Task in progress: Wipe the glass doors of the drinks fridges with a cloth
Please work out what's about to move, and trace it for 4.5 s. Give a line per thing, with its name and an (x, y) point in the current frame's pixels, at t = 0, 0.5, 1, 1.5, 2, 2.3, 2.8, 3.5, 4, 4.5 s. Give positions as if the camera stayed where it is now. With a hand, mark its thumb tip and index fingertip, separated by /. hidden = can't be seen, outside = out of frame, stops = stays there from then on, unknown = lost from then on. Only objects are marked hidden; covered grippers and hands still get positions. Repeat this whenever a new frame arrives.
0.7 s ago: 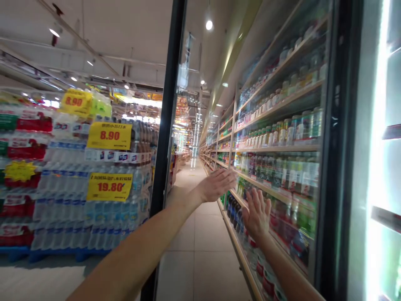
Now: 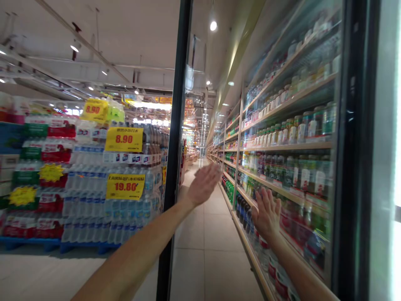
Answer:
small pale cloth: (213, 174) (215, 179) (209, 155) (227, 170) (231, 181) (228, 174) (233, 183) (225, 173) (221, 169) (230, 178)
left hand: (211, 177)/(218, 168) (215, 185)/(224, 176) (219, 167)/(223, 155) (229, 178)/(236, 168) (229, 181)/(240, 175) (230, 180)/(237, 170) (234, 188)/(242, 180) (225, 181)/(224, 163) (206, 187)/(197, 167) (208, 185)/(197, 167)
right hand: (252, 206)/(256, 193) (253, 206)/(256, 192) (254, 207)/(257, 193) (254, 207)/(256, 193) (255, 208)/(257, 194) (256, 208)/(256, 194) (256, 209)/(257, 194) (232, 199)/(231, 182) (222, 176)/(220, 166) (231, 188)/(228, 176)

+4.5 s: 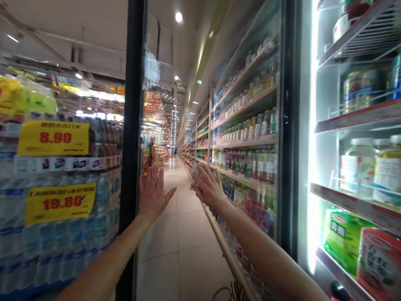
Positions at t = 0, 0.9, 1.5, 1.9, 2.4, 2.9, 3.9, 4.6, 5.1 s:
small pale cloth: (199, 176) (254, 178) (247, 182) (259, 192) (237, 193) (233, 200) (218, 206) (249, 209) (257, 211)
right hand: (200, 185)/(197, 174) (248, 180)/(254, 169) (243, 187)/(248, 174) (251, 196)/(254, 183) (234, 204)/(232, 191) (236, 210)/(231, 198) (221, 218)/(216, 204) (241, 218)/(241, 204) (248, 220)/(250, 205)

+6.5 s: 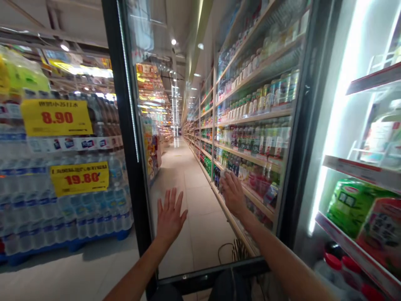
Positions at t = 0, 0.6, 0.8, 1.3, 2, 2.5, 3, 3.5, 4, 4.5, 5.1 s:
small pale cloth: (226, 181) (237, 169) (278, 161) (278, 145) (255, 126) (255, 123) (236, 115) (185, 97) (151, 175) (164, 190) (196, 169)
left hand: (184, 207)/(183, 192) (183, 208)/(182, 193) (178, 201)/(178, 187) (178, 177)/(172, 161) (176, 179)/(172, 162) (170, 171)/(166, 153) (169, 173)/(167, 153) (153, 173)/(153, 156) (129, 183)/(125, 166) (148, 194)/(146, 176) (169, 208)/(170, 189)
right hand: (231, 187)/(225, 176) (240, 176)/(234, 164) (270, 162)/(274, 150) (272, 146)/(275, 134) (251, 129)/(255, 116) (250, 127)/(255, 113) (228, 119)/(231, 101) (177, 108)/(171, 89) (159, 179)/(146, 175) (170, 201)/(160, 195) (197, 182)/(189, 173)

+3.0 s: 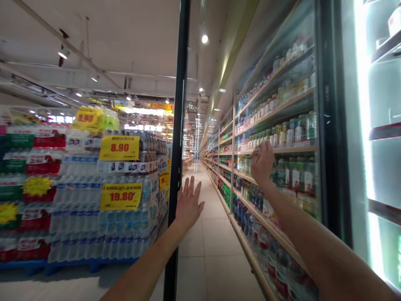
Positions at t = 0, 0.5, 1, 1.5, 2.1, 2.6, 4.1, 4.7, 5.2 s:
small pale cloth: (260, 153) (218, 140) (187, 201) (194, 217) (224, 199) (227, 213) (247, 227) (263, 215) (285, 221)
left hand: (201, 200)/(200, 182) (190, 199)/(191, 184) (172, 206)/(170, 191) (184, 219)/(184, 201) (198, 236)/(199, 216) (204, 245)/(204, 223) (216, 249)/(217, 226) stops
right hand: (253, 155)/(255, 142) (211, 147)/(208, 135) (192, 205)/(183, 200) (199, 229)/(191, 221) (225, 213)/(218, 203) (230, 228)/(221, 217) (248, 234)/(241, 220) (262, 229)/(260, 214) (278, 231)/(279, 215)

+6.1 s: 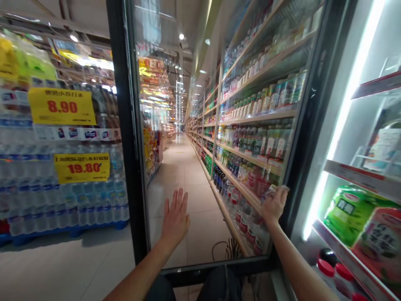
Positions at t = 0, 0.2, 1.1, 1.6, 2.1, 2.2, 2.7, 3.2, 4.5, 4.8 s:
small pale cloth: (273, 194) (243, 189) (221, 188) (222, 192) (217, 197) (200, 199) (177, 205) (161, 213) (194, 212) (204, 195)
left hand: (186, 213)/(187, 194) (185, 214)/(187, 194) (179, 220)/(182, 199) (172, 219)/(171, 197) (174, 226)/(173, 204) (173, 226)/(172, 203) (165, 221)/(163, 200) (148, 234)/(150, 210) unknown
right hand: (267, 194)/(277, 184) (242, 198)/(244, 184) (218, 197)/(220, 183) (218, 199)/(219, 185) (214, 205)/(215, 190) (204, 208)/(201, 194) (185, 210)/(174, 200) (166, 215)/(154, 210) (199, 214)/(190, 206) (207, 204)/(200, 193)

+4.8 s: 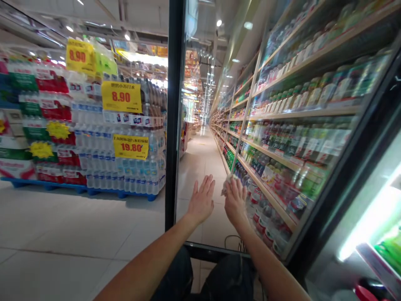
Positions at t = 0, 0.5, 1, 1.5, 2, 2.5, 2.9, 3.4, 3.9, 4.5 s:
small pale cloth: (229, 186) (232, 194) (243, 192) (259, 181) (262, 187) (278, 186) (295, 184) (294, 180) (264, 170) (250, 167)
left hand: (210, 200)/(214, 182) (212, 201)/(217, 184) (223, 198)/(229, 183) (223, 197)/(230, 181) (223, 197)/(229, 181) (224, 197)/(230, 181) (226, 198)/(231, 182) (224, 185)/(229, 168) (221, 184)/(225, 167) (205, 177)/(207, 160)
right hand: (230, 195)/(226, 183) (233, 198)/(228, 186) (242, 195)/(239, 183) (256, 190)/(255, 178) (262, 194)/(261, 182) (276, 194)/(277, 181) (290, 192)/(292, 179) (290, 188)/(293, 174) (266, 177)/(263, 164) (250, 175)/(246, 163)

